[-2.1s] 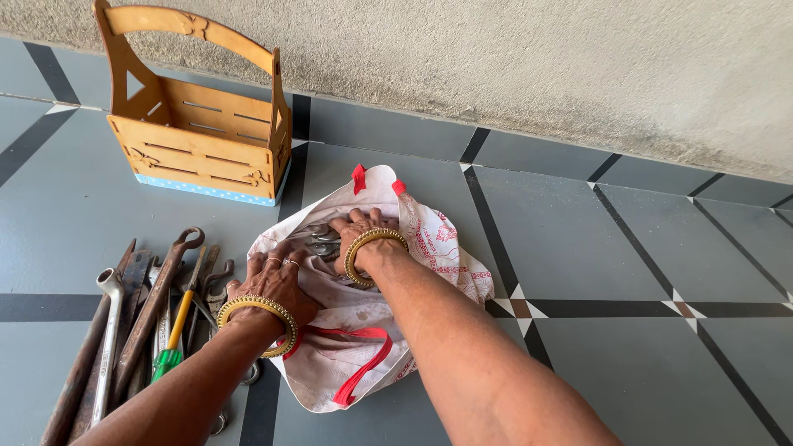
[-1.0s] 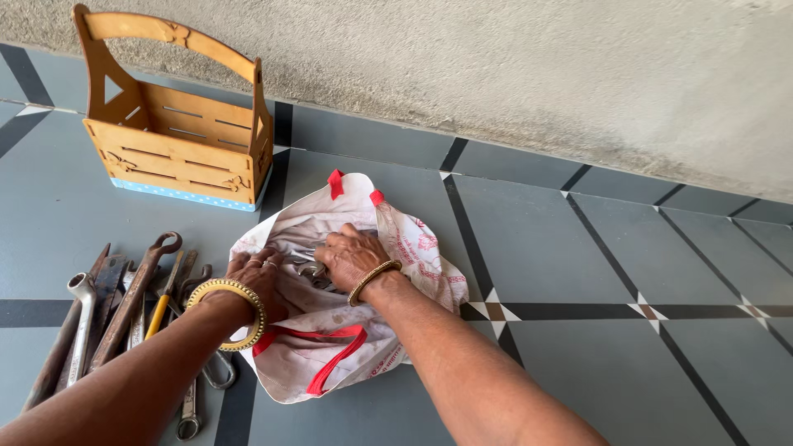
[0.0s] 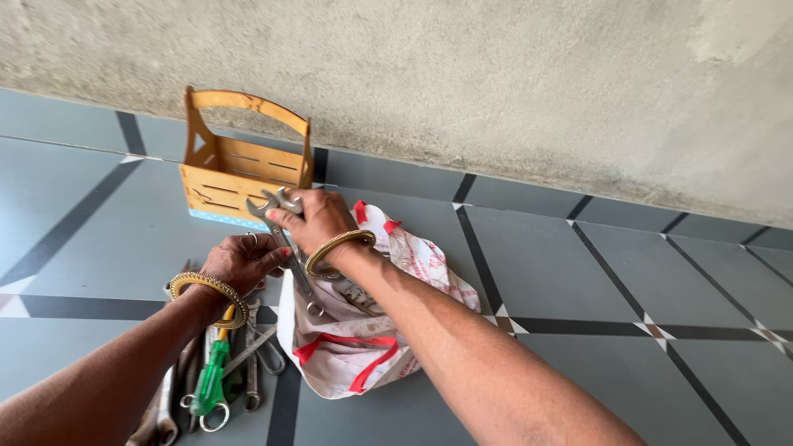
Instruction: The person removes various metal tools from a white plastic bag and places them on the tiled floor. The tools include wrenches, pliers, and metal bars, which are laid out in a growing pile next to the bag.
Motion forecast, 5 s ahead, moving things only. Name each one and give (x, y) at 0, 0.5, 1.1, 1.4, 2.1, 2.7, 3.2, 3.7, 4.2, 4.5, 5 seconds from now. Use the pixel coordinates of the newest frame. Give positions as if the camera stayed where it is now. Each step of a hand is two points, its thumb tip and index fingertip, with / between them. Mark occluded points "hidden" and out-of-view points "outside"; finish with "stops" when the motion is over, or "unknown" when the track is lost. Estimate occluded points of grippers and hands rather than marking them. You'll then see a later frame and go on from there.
white bag with red handles: (369, 304) (369, 304) (369, 304) (369, 304) (369, 304) (369, 304) (369, 304) (369, 304) (384, 279) (386, 283) (383, 287)
large silver combination wrench: (287, 256) (197, 269) (177, 353) (195, 352) stops
double open-ended wrench: (295, 235) (255, 256) (233, 309) (237, 314) (227, 296) (206, 331) (213, 326) (221, 321) stops
left hand: (287, 254)/(284, 259) (210, 258)/(210, 265) (197, 335)/(186, 339) (190, 333)/(187, 317) (246, 285)/(244, 296) (215, 331)/(201, 322) (252, 308)/(246, 301) (343, 324)/(350, 297) (347, 342)/(368, 311) (351, 343)/(369, 312) (364, 341)/(359, 320)
right hand: (267, 212)/(283, 206) (248, 201)/(249, 220) (229, 248)/(232, 269) (236, 248)/(239, 270) (243, 229)/(240, 262) (238, 266)/(243, 285) (278, 263)/(279, 284) (371, 303)/(370, 296) (383, 308)/(387, 311) (378, 314)/(381, 303) (362, 321)/(373, 311)

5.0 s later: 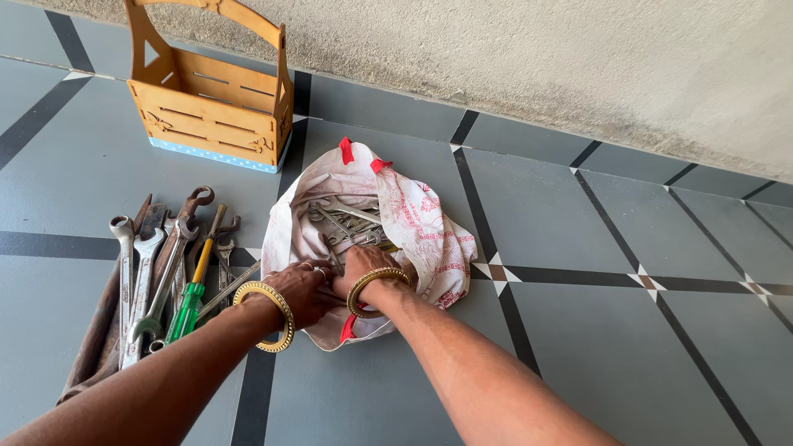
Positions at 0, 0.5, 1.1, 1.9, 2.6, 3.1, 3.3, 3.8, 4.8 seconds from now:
rusty metal bar: (332, 295) (295, 227) (191, 265) hidden hidden hidden hidden hidden hidden
silver combination wrench: hidden hidden hidden hidden hidden hidden hidden (337, 233) (194, 187)
left hand: (341, 304)/(337, 279) (296, 245)/(291, 236) (199, 255)/(184, 260) (204, 254)/(186, 248) (308, 256)/(306, 243) (323, 281)/(331, 238) (325, 284)/(330, 241) (325, 278)/(325, 247) (192, 213)/(200, 204)
right hand: (340, 281)/(353, 269) (293, 247)/(296, 258) (191, 290)/(196, 298) (225, 262)/(233, 265) (362, 235)/(357, 232) (361, 244)/(355, 207) (342, 241)/(358, 206) (354, 246)/(352, 234) (184, 162)/(207, 163)

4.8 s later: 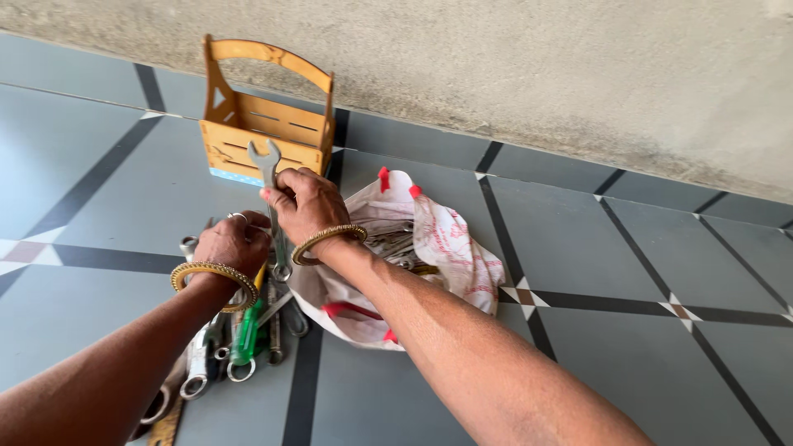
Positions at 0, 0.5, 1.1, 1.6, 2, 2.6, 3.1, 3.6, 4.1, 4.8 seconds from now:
silver combination wrench: (274, 211) (232, 274) (229, 315) (245, 291) stops
yellow-handled screwdriver: hidden hidden hidden hidden hidden hidden hidden (357, 221) (310, 253) (242, 275)
left hand: (261, 233)/(267, 226) (240, 252)/(230, 255) (239, 299)/(225, 290) (266, 274)/(262, 270) (339, 263)/(341, 256) (376, 286)/(381, 258) (374, 289)/(374, 261) (355, 259)/(348, 247) (303, 241)/(307, 256) (246, 283)/(231, 276)
right hand: (264, 191)/(280, 192) (240, 229)/(248, 246) (256, 244)/(255, 252) (309, 240)/(309, 247) (387, 252)/(381, 255) (415, 286)/(405, 246) (420, 287)/(401, 270) (347, 228)/(358, 216) (302, 228)/(309, 222) (244, 246)/(256, 267)

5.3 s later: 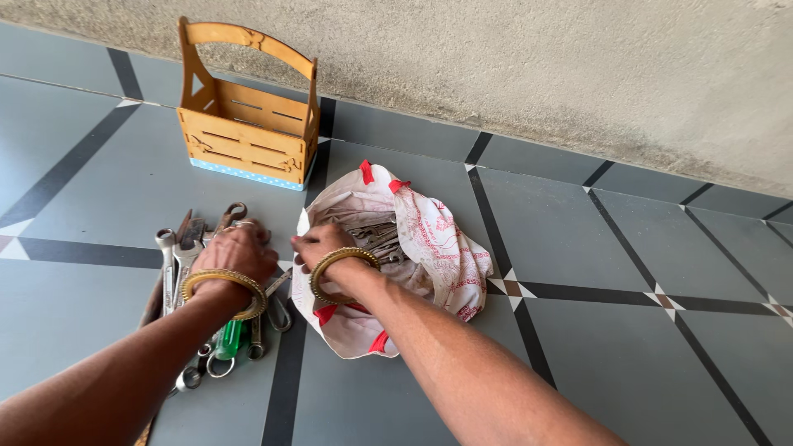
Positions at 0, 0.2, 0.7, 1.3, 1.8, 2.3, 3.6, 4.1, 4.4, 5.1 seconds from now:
slim combination wrench: hidden hidden hidden (359, 243) (340, 222) (260, 240) (169, 291) (144, 299) (127, 304) (127, 304)
left hand: (268, 252)/(261, 239) (314, 271)/(319, 243) (339, 305)/(333, 270) (338, 308)/(338, 263) (315, 310)/(323, 271) (247, 216)/(241, 244) (166, 292)/(168, 268) (188, 277)/(188, 253) (222, 266)/(230, 244) (343, 286)/(352, 237)
right hand: (294, 241)/(297, 250) (341, 239)/(338, 243) (363, 267)/(349, 240) (369, 266)/(351, 253) (330, 237)/(333, 233) (265, 185)/(273, 186) (208, 310)/(198, 272) (235, 280)/(226, 260) (293, 259)/(288, 247) (372, 261)/(365, 235)

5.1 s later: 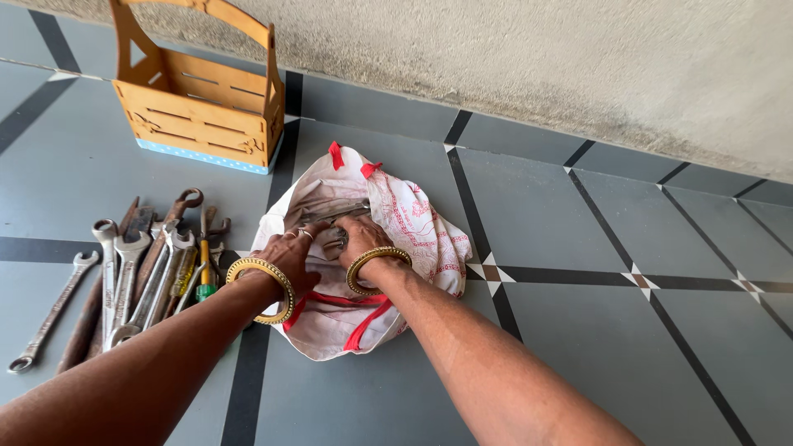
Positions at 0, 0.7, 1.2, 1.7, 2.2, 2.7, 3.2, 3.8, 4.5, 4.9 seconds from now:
white bag with red handles: (359, 251) (361, 252) (360, 253) (358, 252) (364, 256) (355, 273) stops
small combination wrench: hidden hidden hidden hidden (324, 233) (234, 200) (114, 233) (91, 307) (128, 298) (128, 298)
dull open-ended wrench: hidden hidden hidden hidden (335, 234) (250, 196) (172, 247) (173, 294) (179, 302) (176, 304)
left hand: (314, 282)/(323, 227) (324, 293)/(326, 255) (320, 296)/(326, 259) (320, 294)/(324, 257) (314, 281)/(307, 252) (259, 236)/(242, 235) (128, 231)/(133, 244) (118, 320)/(111, 310) (116, 303)/(110, 295) (106, 295)/(67, 281)
right hand: (346, 252)/(338, 223) (356, 252)/(337, 232) (364, 258)/(339, 235) (366, 268)/(334, 244) (315, 243)/(320, 232) (221, 172)/(234, 164) (172, 177)/(182, 189) (168, 218)/(171, 249) (162, 233)/(167, 261) (150, 229)/(159, 245)

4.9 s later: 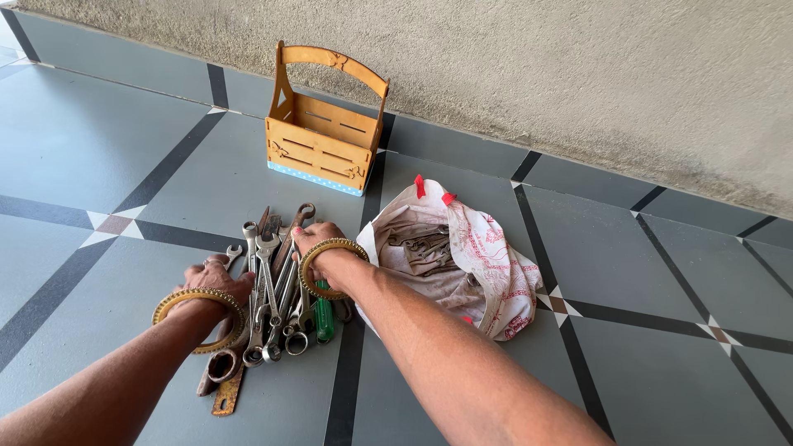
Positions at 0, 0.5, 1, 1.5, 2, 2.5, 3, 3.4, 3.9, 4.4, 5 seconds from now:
small shiny wrench: hidden hidden hidden hidden (461, 254) (435, 261) (407, 268) (368, 238) (280, 240) hidden hidden
left hand: (252, 275)/(225, 263) (253, 257)/(238, 264) (321, 265)/(307, 235) (404, 281)/(420, 258) (427, 298)/(433, 276) (416, 295)/(417, 289) (398, 267)/(399, 262) (365, 226)/(357, 244) (299, 250)/(282, 253) (302, 260)/(282, 242) (385, 246)/(381, 228)
right hand: (295, 228)/(295, 241) (311, 232)/(312, 231) (364, 259)/(367, 257) (456, 278)/(451, 268) (468, 275)/(465, 256) (454, 284)/(461, 273) (411, 293)/(412, 286) (365, 277)/(364, 266) (322, 278)/(324, 268) (333, 274)/(336, 268) (404, 244)/(403, 240)

